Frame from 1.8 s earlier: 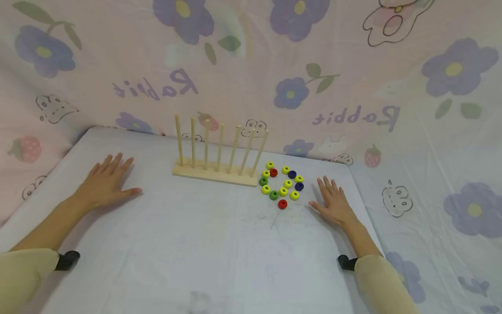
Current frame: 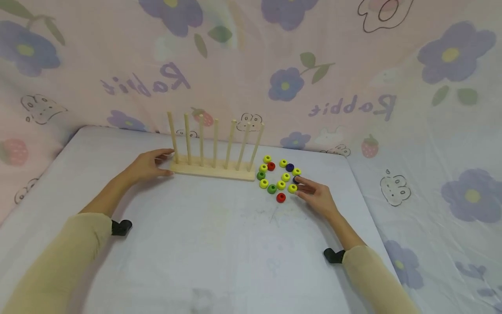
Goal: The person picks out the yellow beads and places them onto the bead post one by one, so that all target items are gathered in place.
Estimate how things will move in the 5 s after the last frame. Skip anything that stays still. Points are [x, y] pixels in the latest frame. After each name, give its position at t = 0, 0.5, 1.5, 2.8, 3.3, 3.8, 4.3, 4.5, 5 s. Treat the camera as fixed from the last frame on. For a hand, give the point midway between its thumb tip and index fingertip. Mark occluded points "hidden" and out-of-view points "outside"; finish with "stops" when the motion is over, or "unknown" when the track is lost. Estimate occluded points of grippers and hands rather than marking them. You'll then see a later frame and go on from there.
yellow bead: [293, 188] [291, 190] [291, 186] [283, 147] [277, 126] [263, 115] [238, 110] [229, 107] [204, 105]
right hand: [298, 187] [294, 190] [294, 187] [285, 149] [278, 126] [264, 115] [238, 110] [229, 107] [202, 104]

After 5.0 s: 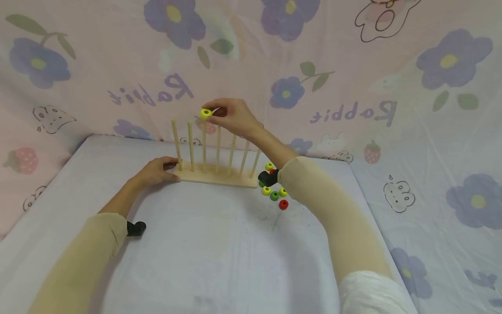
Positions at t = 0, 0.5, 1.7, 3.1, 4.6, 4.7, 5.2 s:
yellow bead: [206, 113] [189, 112] [173, 120] [181, 168] stops
right hand: [205, 113] [188, 113] [173, 120] [201, 109] [262, 119] [266, 120] [285, 128]

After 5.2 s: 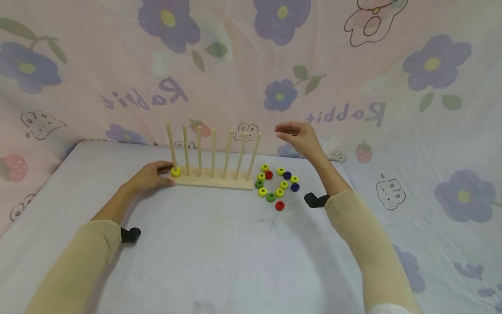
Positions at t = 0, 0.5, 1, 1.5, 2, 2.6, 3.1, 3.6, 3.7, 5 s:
yellow bead: [295, 179] [295, 179] [295, 179] [295, 179] [295, 179] [295, 179] [294, 179] [297, 176] [299, 175] [293, 157]
right hand: [279, 130] [292, 146] [297, 161] [301, 170] [302, 176] [299, 180] [298, 179] [300, 177] [301, 176] [294, 156]

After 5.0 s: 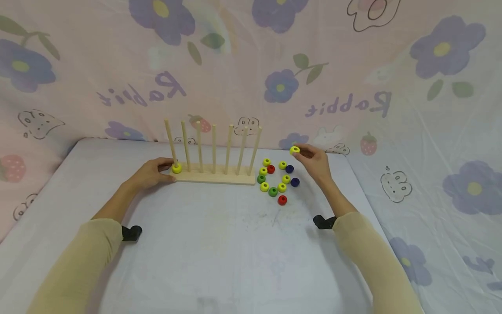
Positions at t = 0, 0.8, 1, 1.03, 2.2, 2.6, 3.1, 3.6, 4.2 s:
yellow bead: [295, 150] [282, 139] [278, 134] [277, 133] [249, 118] [235, 114] [214, 113] [196, 113] [180, 111]
right hand: [296, 149] [284, 138] [280, 134] [280, 133] [250, 118] [236, 114] [215, 112] [196, 111] [180, 110]

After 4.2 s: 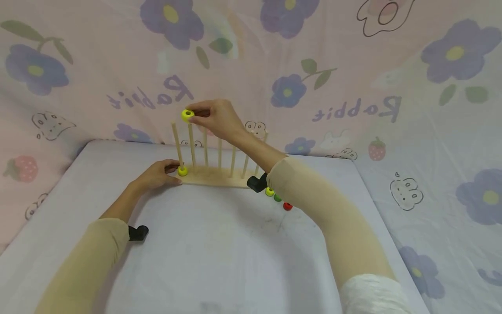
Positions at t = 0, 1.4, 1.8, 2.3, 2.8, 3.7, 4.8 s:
yellow bead: [187, 114] [173, 123] [174, 124] [182, 167] stops
right hand: [187, 113] [172, 122] [173, 123] [180, 113] [207, 110] [241, 111] [278, 136]

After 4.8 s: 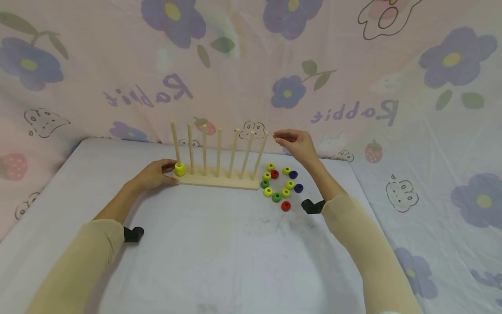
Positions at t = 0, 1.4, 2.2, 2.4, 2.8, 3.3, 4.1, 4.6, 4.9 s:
yellow bead: [287, 170] [287, 170] [287, 170] [287, 170] [287, 168] [289, 163] [290, 152] [288, 144] [284, 140]
right hand: [278, 136] [294, 165] [288, 170] [288, 169] [289, 168] [292, 162] [291, 152] [289, 144] [285, 139]

